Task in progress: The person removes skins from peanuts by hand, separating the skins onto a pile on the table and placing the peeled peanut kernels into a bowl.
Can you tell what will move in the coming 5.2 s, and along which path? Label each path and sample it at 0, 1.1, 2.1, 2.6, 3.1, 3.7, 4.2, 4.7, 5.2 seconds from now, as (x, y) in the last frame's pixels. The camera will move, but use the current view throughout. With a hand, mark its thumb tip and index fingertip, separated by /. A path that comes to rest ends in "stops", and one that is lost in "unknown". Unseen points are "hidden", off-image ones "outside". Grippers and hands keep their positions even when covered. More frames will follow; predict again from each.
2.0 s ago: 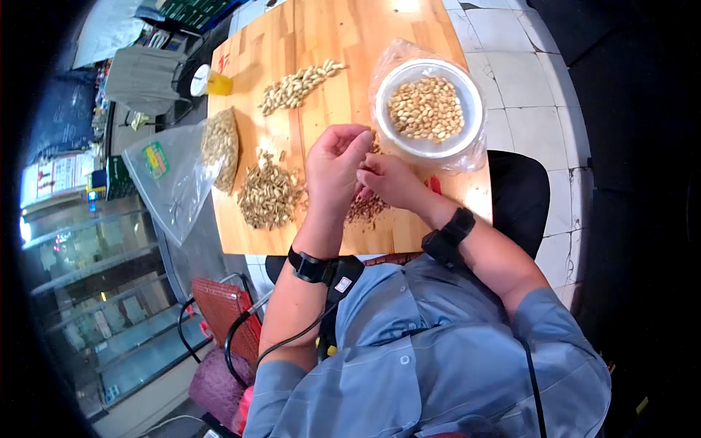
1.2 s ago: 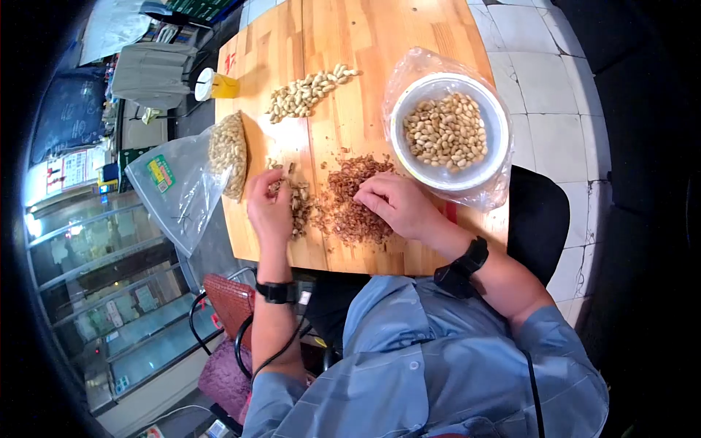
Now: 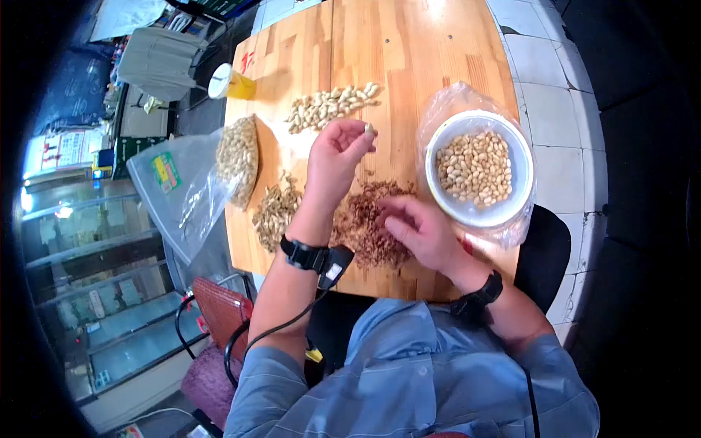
peanut in shell: (369, 129) (337, 275) hidden hidden hidden hidden hidden (351, 246) (354, 241)
left hand: (371, 131)/(367, 127) (340, 283)/(347, 275) (346, 272)/(360, 279) (358, 284)/(369, 284) (349, 275)/(358, 271) (341, 263)/(349, 264) (335, 256)/(343, 258) (349, 258)/(344, 254) (349, 256)/(346, 254)
right hand: (390, 222)/(383, 204) (344, 282)/(341, 270) (326, 277)/(325, 266) (340, 284)/(335, 277) (345, 272)/(335, 272) (340, 257)/(329, 251) (345, 253)/(335, 243) (359, 250)/(345, 241) (363, 251)/(352, 243)

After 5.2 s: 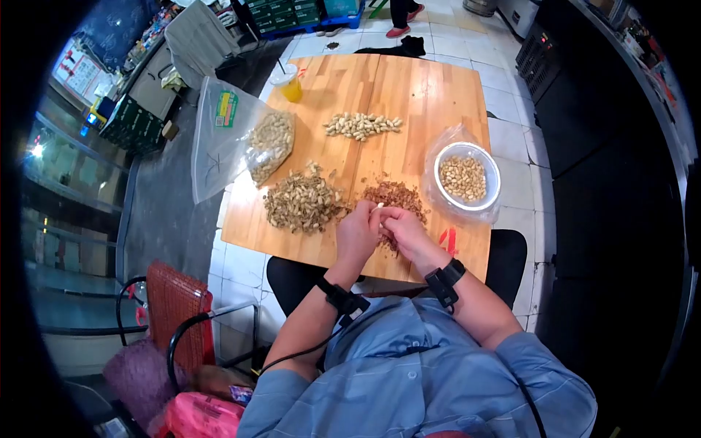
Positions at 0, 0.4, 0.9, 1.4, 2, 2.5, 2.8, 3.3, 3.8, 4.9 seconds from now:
left hand: (378, 212)/(374, 212) (358, 203)/(352, 201) (292, 181)/(290, 177) (381, 216)/(381, 213) (388, 217)/(386, 215) (443, 182)/(442, 179) (463, 161)/(462, 161) (399, 207)/(398, 200) (400, 210)/(400, 204) (430, 164)/(430, 161)
right hand: (381, 219)/(373, 213) (385, 211)/(377, 207) (389, 211)/(382, 211) (386, 212)/(382, 211) (392, 210)/(389, 213) (408, 212)/(401, 208) (415, 210)/(407, 209) (404, 207)/(398, 206) (408, 204)/(403, 206) (407, 204)/(405, 207)

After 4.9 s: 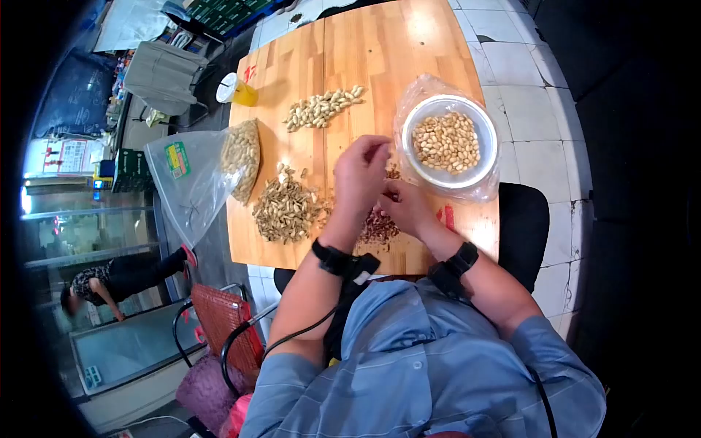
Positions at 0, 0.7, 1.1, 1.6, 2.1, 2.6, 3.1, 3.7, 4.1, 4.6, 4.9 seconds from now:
peanut in shell: hidden hidden (351, 105) (337, 197) (340, 228) hidden hidden hidden hidden (351, 210) hidden
left hand: (385, 148)/(386, 142) (352, 101)/(352, 93) (354, 108)/(349, 104) (338, 205)/(332, 198) (342, 234)/(341, 233) (334, 239)/(344, 240) (347, 226)/(359, 220) (354, 223)/(363, 220) (349, 214)/(357, 210) (351, 222)/(349, 213) (353, 224)/(351, 216)
right hand: (376, 199)/(377, 200) (375, 188)/(363, 182) (366, 188)/(361, 181) (346, 192)/(344, 188) (344, 226)/(345, 227) (336, 230)/(330, 228) (338, 215)/(329, 220) (349, 211)/(338, 219) (353, 207)/(340, 203) (360, 216)/(346, 208) (367, 220)/(357, 216)

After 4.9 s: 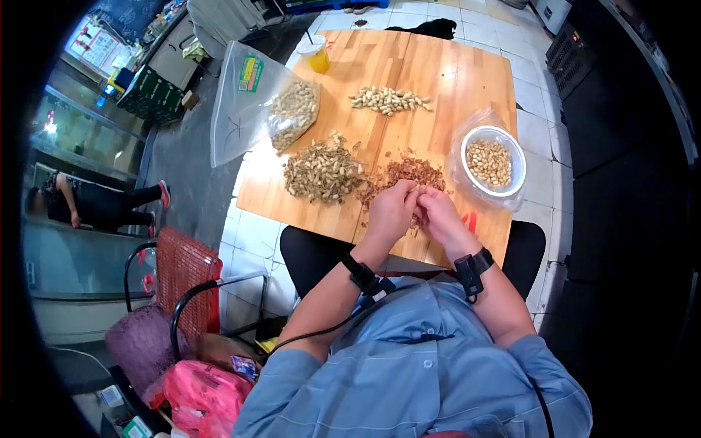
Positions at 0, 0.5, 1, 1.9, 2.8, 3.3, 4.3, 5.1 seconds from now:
left hand: (416, 191)/(413, 186) (321, 156)/(319, 145) (411, 197)/(413, 186) (416, 195)/(415, 192) (464, 150)/(462, 148) (421, 194)/(421, 187) (424, 191)/(425, 192) (413, 198)/(410, 201)
right hand: (415, 198)/(407, 193) (419, 194)/(412, 187) (418, 190)/(413, 191) (422, 191)/(418, 191) (439, 189)/(432, 185) (425, 192)/(420, 191) (426, 190)/(422, 193) (419, 191)/(417, 192)

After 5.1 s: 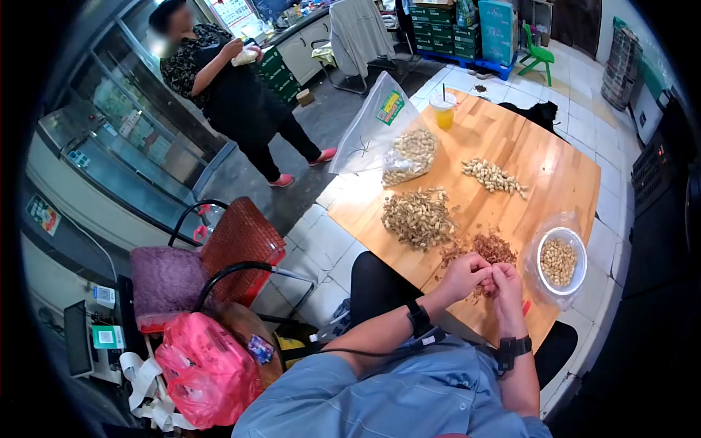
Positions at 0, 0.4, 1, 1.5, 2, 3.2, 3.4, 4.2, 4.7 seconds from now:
peanut in shell: (522, 195) (522, 195) (522, 195) (522, 195) (522, 195) (522, 195) (522, 195) (524, 194) (495, 213)
left hand: (490, 270)/(486, 272) (490, 272)/(485, 274) (490, 273)/(488, 273) (490, 274)/(486, 274) (492, 269)/(490, 272) (453, 230)/(449, 230) (449, 226)/(448, 225) (450, 233)/(455, 227) (471, 222)/(472, 218)
right hand: (497, 266)/(494, 267) (497, 268)/(494, 267) (497, 271)/(494, 268) (495, 271)/(492, 265) (500, 271)/(493, 268) (565, 252)/(564, 255) (568, 252)/(567, 258) (522, 197)/(526, 193) (491, 217)/(497, 215)

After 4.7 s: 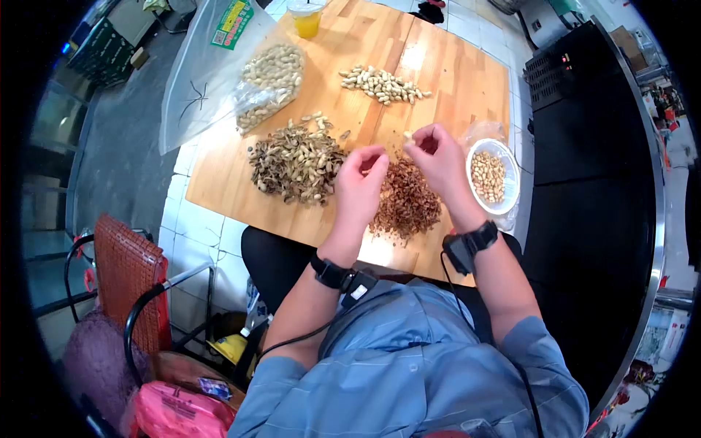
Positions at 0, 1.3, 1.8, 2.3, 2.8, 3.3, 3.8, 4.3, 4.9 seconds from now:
peanut in shell: (409, 136) hidden hidden hidden hidden (421, 198) (421, 205) (411, 202) (401, 201)
left hand: (384, 159)/(382, 152) (433, 210)/(437, 207) (427, 206)/(433, 209) (425, 208)/(430, 211) (424, 202)/(430, 207) (422, 205)/(417, 205) (423, 212)/(419, 207) (410, 200)/(407, 198) (400, 192)/(405, 193)
right hand: (409, 146)/(416, 141) (434, 196)/(412, 200) (441, 195)/(416, 201) (443, 197)/(415, 198) (439, 198)/(417, 190) (424, 205)/(413, 193) (418, 213)/(409, 207) (416, 210)/(404, 204) (424, 211)/(411, 203)

